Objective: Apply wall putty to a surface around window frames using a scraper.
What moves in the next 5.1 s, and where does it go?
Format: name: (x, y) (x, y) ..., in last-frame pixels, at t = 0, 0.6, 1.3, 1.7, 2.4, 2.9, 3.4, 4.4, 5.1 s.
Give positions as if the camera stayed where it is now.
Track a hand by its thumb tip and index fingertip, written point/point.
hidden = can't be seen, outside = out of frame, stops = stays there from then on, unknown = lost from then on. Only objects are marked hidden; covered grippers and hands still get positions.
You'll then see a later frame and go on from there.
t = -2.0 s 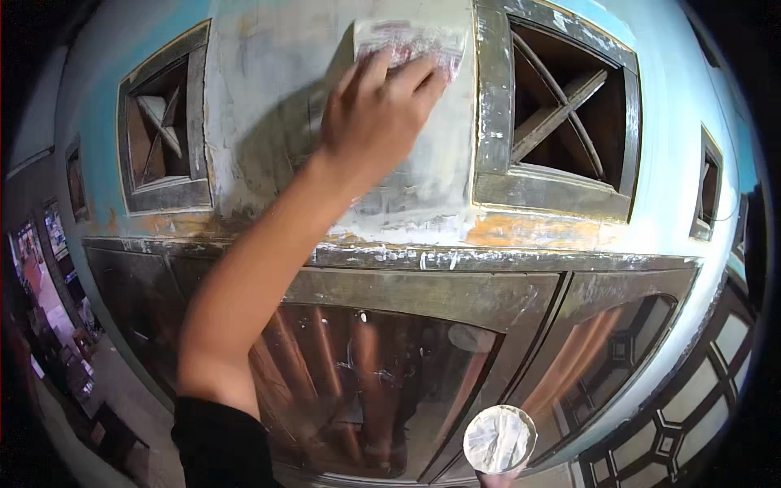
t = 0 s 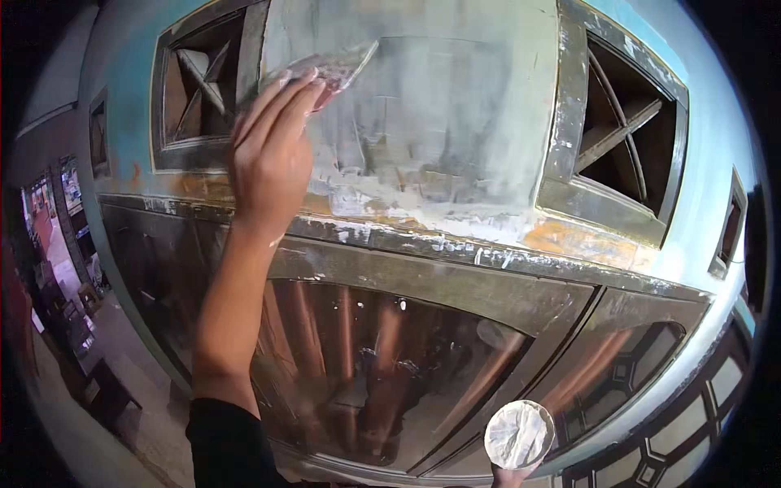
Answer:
red plastic scraper: (327, 73) (328, 134) (324, 210) (380, 123) (390, 221) (329, 147) (410, 107) (369, 141) (335, 142)
round tub of white putty: (519, 436) (509, 430) (498, 427) (500, 433) (507, 432) (511, 437) stops
left hand: (292, 118)/(313, 84) (329, 187)/(341, 154) (320, 260)/(328, 232) (374, 179)/(399, 144) (383, 276)/(402, 241) (296, 176)/(285, 137) (380, 157)/(417, 126) (327, 177)/(316, 152) (305, 173)/(302, 145)
right hand: (512, 438)/(531, 417) (494, 429)/(515, 406) (504, 427)/(511, 406) (526, 436)/(519, 412) (536, 433)/(523, 410) (536, 439)/(525, 415) stops

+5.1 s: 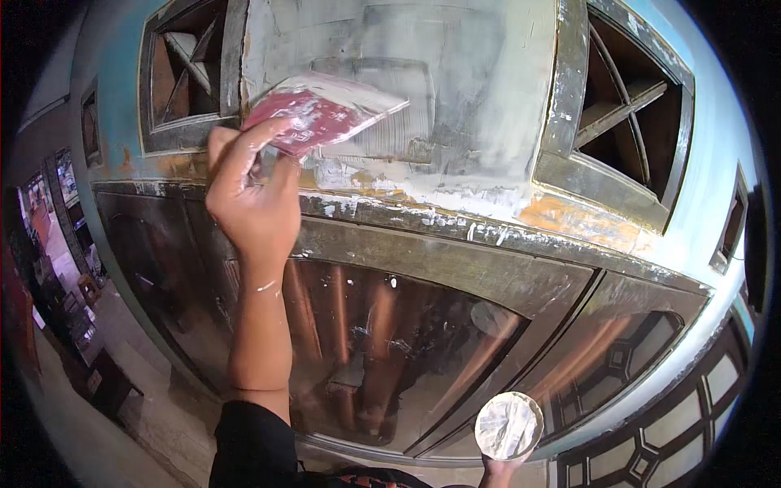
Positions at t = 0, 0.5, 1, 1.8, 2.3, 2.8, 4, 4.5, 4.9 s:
red plastic scraper: (317, 115) (386, 85) (379, 103) (373, 82) (380, 57) (385, 87) (349, 98) (362, 49) (370, 112)
left hand: (288, 148)/(283, 119) (355, 122)/(382, 95) (368, 152)/(389, 126) (362, 133)/(389, 94) (353, 117)/(391, 71) (388, 141)/(415, 107) (347, 156)/(374, 113) (368, 108)/(397, 67) (365, 167)/(397, 125)

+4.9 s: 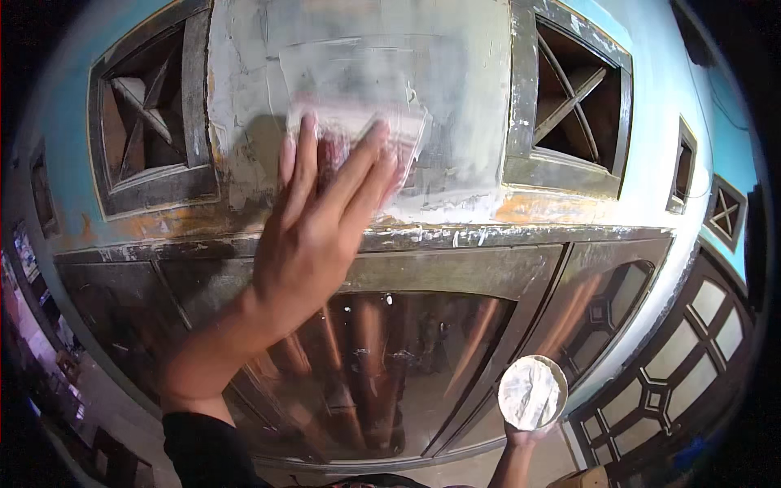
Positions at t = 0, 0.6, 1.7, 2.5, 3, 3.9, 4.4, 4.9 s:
red plastic scraper: (355, 146) (374, 139) (312, 212) (356, 124) (409, 254) (507, 408) (505, 418) (500, 418)
round tub of white putty: (532, 393) (521, 402) (513, 407) (508, 409) (511, 414) (515, 403) (519, 408) (512, 406)
left hand: (357, 200)/(383, 155) (377, 191)/(414, 145) (321, 254)/(340, 212) (351, 181)/(387, 127) (410, 300)/(439, 261) (482, 418)/(505, 414) (467, 375)/(474, 369) (489, 364)/(505, 379)
right hand: (560, 395)/(545, 369) (549, 403)/(533, 379) (542, 407)/(524, 384) (536, 410)/(518, 386) (540, 416)/(525, 392) (549, 404)/(527, 378) (551, 404)/(532, 383) (548, 399)/(531, 387)

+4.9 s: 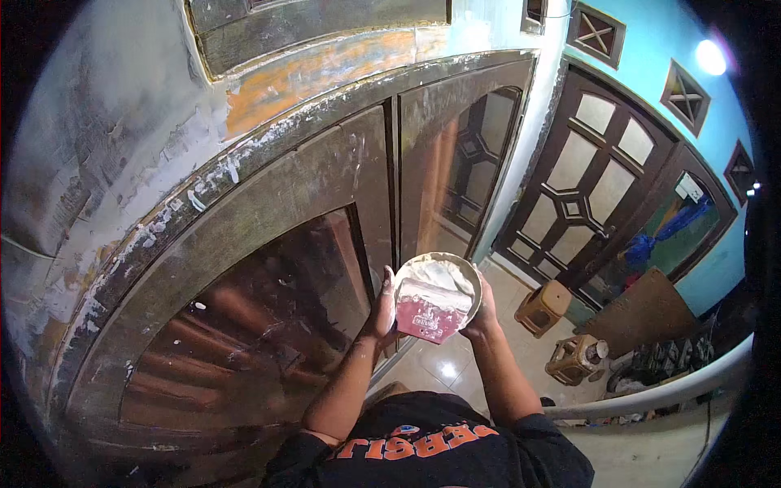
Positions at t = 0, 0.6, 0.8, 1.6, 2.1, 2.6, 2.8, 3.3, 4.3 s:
red plastic scraper: (432, 311) (432, 309) (433, 308) (441, 295) (441, 300) (449, 298) (450, 299) (450, 310) (446, 285)
round tub of white putty: (437, 293) (436, 291) (435, 291) (448, 278) (444, 276) (442, 283) (442, 282) (438, 282) (429, 269)
left hand: (383, 267)/(412, 267) (386, 269)/(429, 263) (383, 268)/(432, 260) (394, 263)/(449, 251) (388, 253)/(452, 242) (384, 257)/(452, 246) (383, 255)/(450, 244) (379, 254)/(444, 242) (361, 235)/(441, 230)
right hand: (472, 266)/(444, 262) (474, 262)/(464, 265) (482, 263)/(478, 264) (466, 322)/(450, 299) (477, 326)/(447, 300) (487, 325)/(458, 302) (490, 326)/(460, 301) (487, 330)/(457, 313) (488, 300)/(454, 287)

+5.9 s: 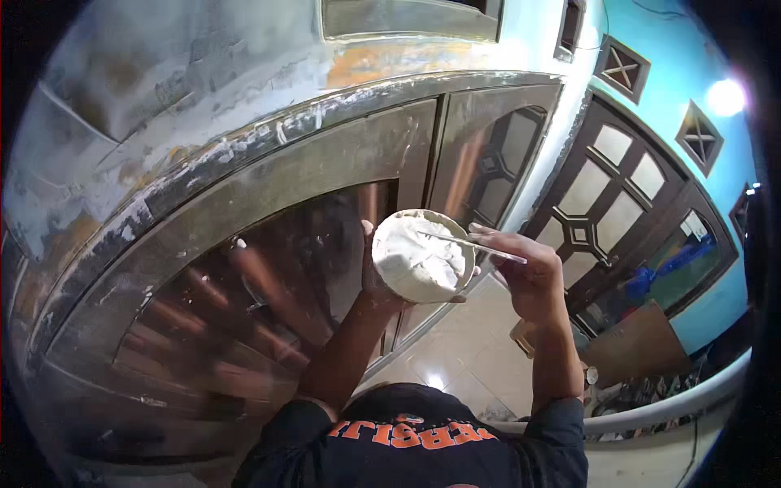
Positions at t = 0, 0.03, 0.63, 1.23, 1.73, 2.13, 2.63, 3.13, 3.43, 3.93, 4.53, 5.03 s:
red plastic scraper: (473, 246) (475, 243) (357, 306) (308, 327) (308, 328) (298, 324) (266, 338) (236, 277) (205, 239) outside hidden hidden
round tub of white putty: (422, 256) (419, 258) (319, 299) (285, 330) (284, 328) (267, 332) (223, 353) (192, 365) (171, 372) (135, 385) (92, 346) (66, 337)
left hand: (362, 219)/(446, 220) (355, 221)/(440, 220) (244, 284)/(302, 250) (210, 323)/(260, 285) (243, 323)/(261, 291) (197, 345)/(252, 282) (167, 374)/(232, 280) unknown
right hand: (491, 259)/(480, 243) (490, 260)/(480, 241) (411, 303)/(375, 296) (367, 322)/(321, 330) (367, 319)/(319, 329) (358, 314)/(313, 325) (333, 309)/(272, 325) (273, 275)/(249, 271) (245, 227)/(210, 216) outside unknown

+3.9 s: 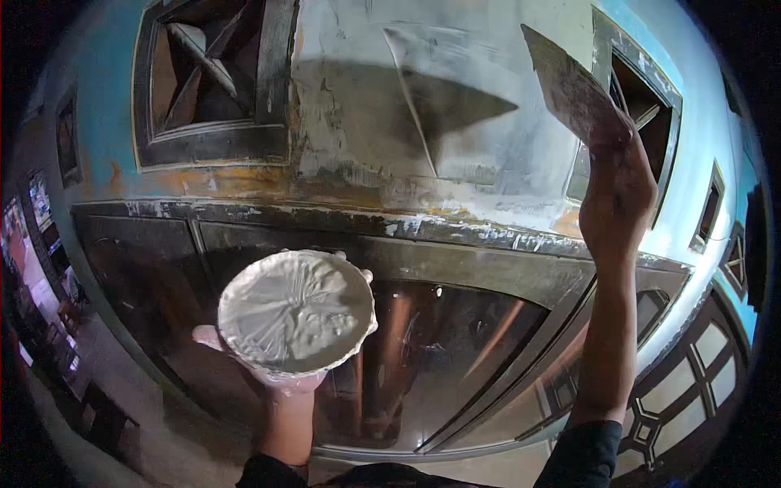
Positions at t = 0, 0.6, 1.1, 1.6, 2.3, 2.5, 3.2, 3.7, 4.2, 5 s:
red plastic scraper: (574, 91) outside outside (533, 19) (521, 89) (541, 58) (542, 74) (512, 187) (539, 98) (529, 141)
round tub of white putty: (295, 312) (266, 263) (248, 237) (268, 252) (284, 248) (287, 246) (294, 245) (293, 245) (287, 241) (282, 243)
left hand: (193, 333)/(303, 246) (168, 288)/(252, 210) (155, 270)/(232, 192) (176, 271)/(251, 205) (189, 263)/(268, 200) (189, 265)/(270, 199) (189, 268)/(266, 199) (186, 266)/(272, 197) (188, 260)/(273, 189) (186, 264)/(268, 194)
right hand: (597, 135)/(594, 104) (551, 14)/outside (566, 14)/outside (563, 59)/(530, 17) (550, 128)/(523, 89) (570, 102)/(546, 58) (571, 125)/(549, 77) (531, 231)/(509, 191) (561, 146)/(543, 103) (540, 191)/(524, 147)

